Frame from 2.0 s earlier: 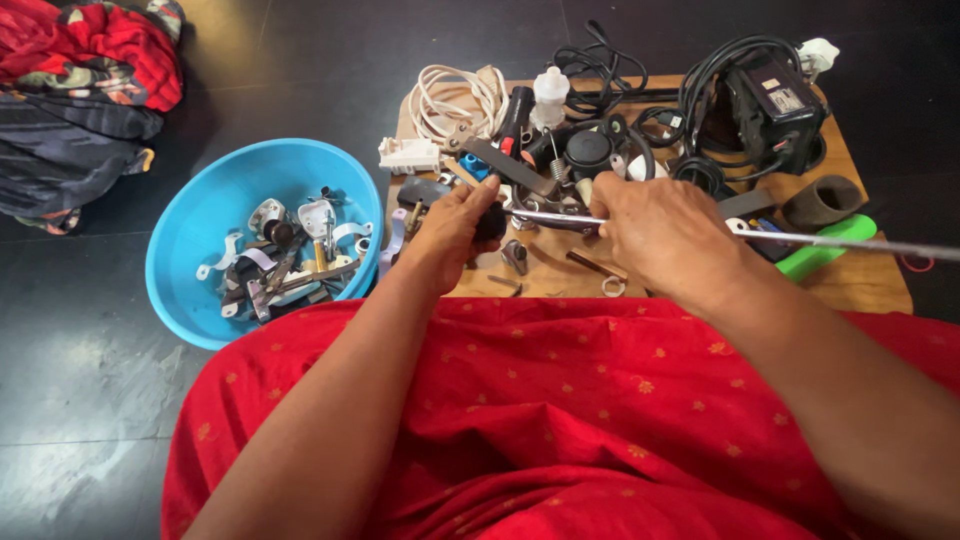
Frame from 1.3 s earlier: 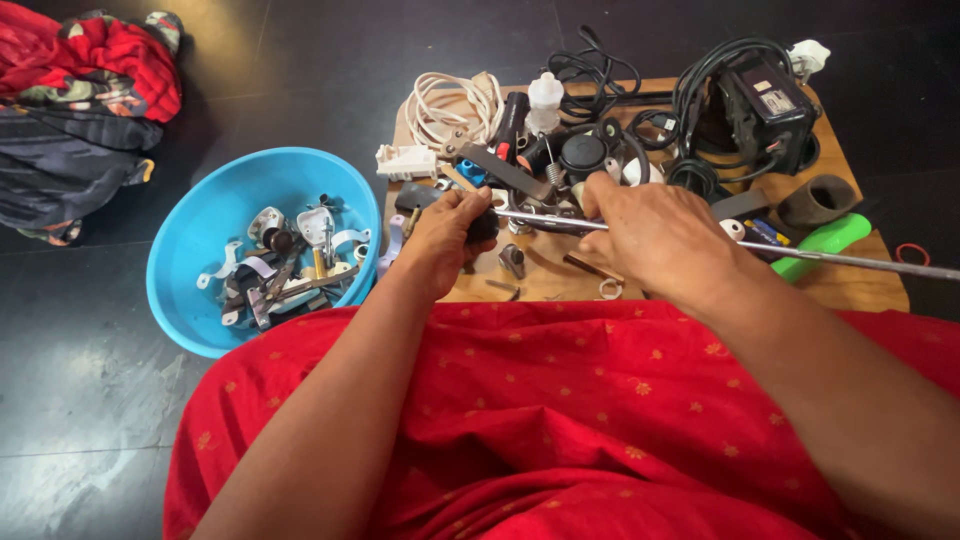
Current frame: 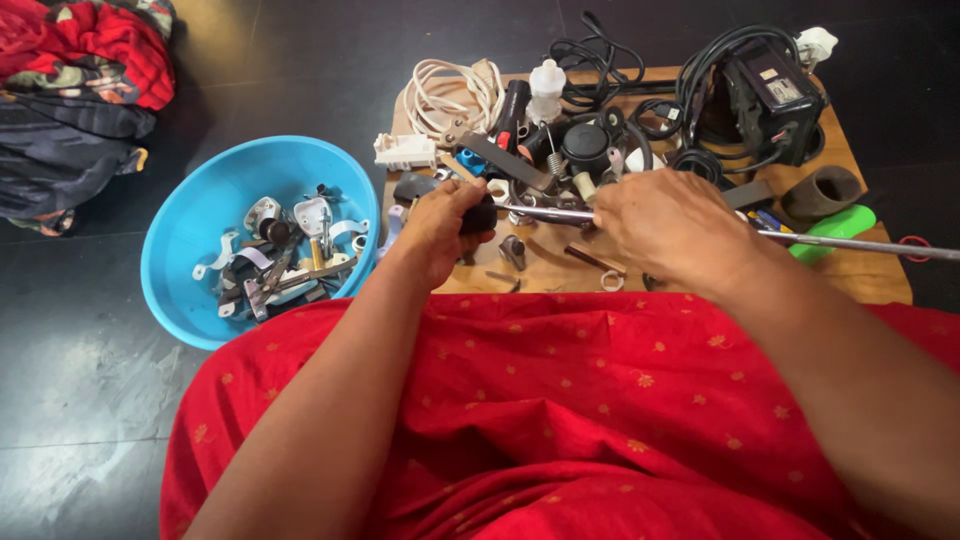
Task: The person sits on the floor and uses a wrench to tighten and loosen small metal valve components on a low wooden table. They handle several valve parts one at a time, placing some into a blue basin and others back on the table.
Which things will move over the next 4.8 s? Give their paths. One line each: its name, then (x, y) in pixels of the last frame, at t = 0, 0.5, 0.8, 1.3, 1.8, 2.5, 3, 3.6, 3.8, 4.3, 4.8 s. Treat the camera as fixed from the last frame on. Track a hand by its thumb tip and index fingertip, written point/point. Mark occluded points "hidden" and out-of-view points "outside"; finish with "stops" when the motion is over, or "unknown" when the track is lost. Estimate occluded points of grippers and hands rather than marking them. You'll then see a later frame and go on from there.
long thin metal rod tool: (735, 231) (726, 222) (732, 229) (737, 212) (730, 219) (728, 240) (725, 244) (722, 235) (725, 246) (719, 239) (702, 240)
small black round valve part: (477, 218) (470, 212) (469, 210) (472, 206) (470, 208) (463, 210) (458, 209) (467, 212) (466, 209) stops
left hand: (480, 182)/(483, 193) (469, 175)/(477, 186) (465, 173)/(473, 187) (468, 169)/(476, 180) (464, 168)/(469, 185) (449, 168)/(467, 190) (442, 170)/(458, 187) (456, 172)/(470, 191) (454, 169)/(468, 189) (446, 168)/(461, 185) (444, 170)/(461, 186)
right hand: (598, 219)/(614, 224) (589, 227)/(599, 207) (588, 232)/(590, 226) (602, 209)/(609, 221) (591, 220)/(601, 226) (586, 234)/(598, 204) (587, 235)/(590, 215) (593, 230)/(612, 233) (582, 248)/(602, 224) (592, 226)/(598, 216) (588, 225)/(600, 228)

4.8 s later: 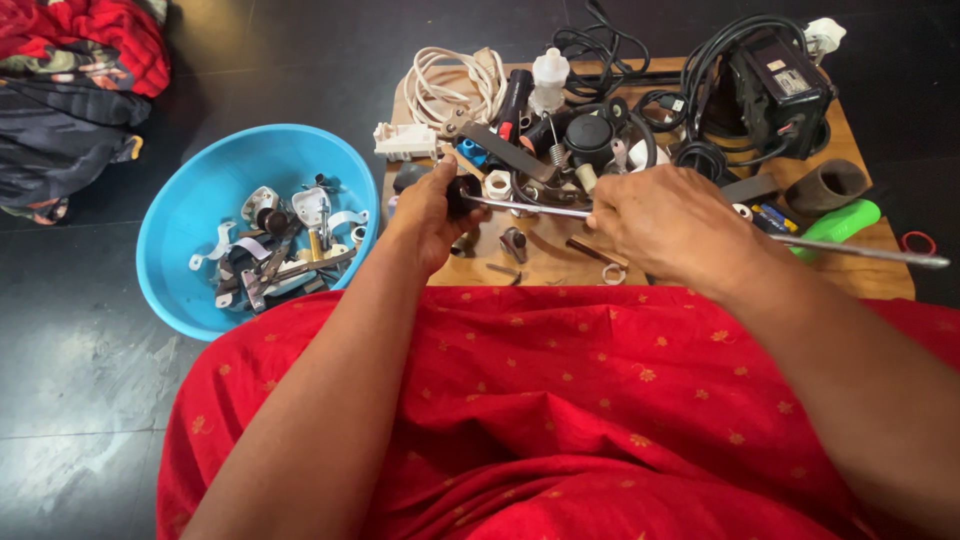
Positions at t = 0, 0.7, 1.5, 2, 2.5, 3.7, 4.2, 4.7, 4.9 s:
long thin metal rod tool: (711, 229) (700, 229) (717, 226) (724, 234) (715, 229) (711, 222) (720, 221) (729, 215) (732, 199)
right hand: (595, 213)/(607, 216) (592, 214)/(608, 210) (592, 220)/(597, 211) (589, 209)/(606, 209) (599, 222)/(610, 197) (599, 208)/(608, 198) (610, 212)/(620, 202) (602, 213)/(614, 212) (610, 204)/(621, 206)

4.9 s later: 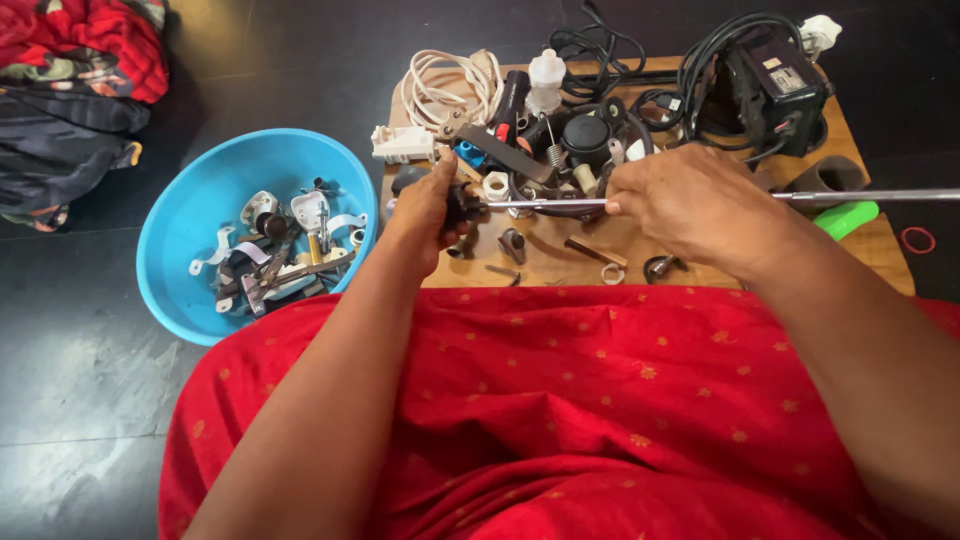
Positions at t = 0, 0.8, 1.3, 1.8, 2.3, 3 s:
long thin metal rod tool: (732, 198) (722, 213) (727, 212) (721, 220) (729, 220) (731, 225)

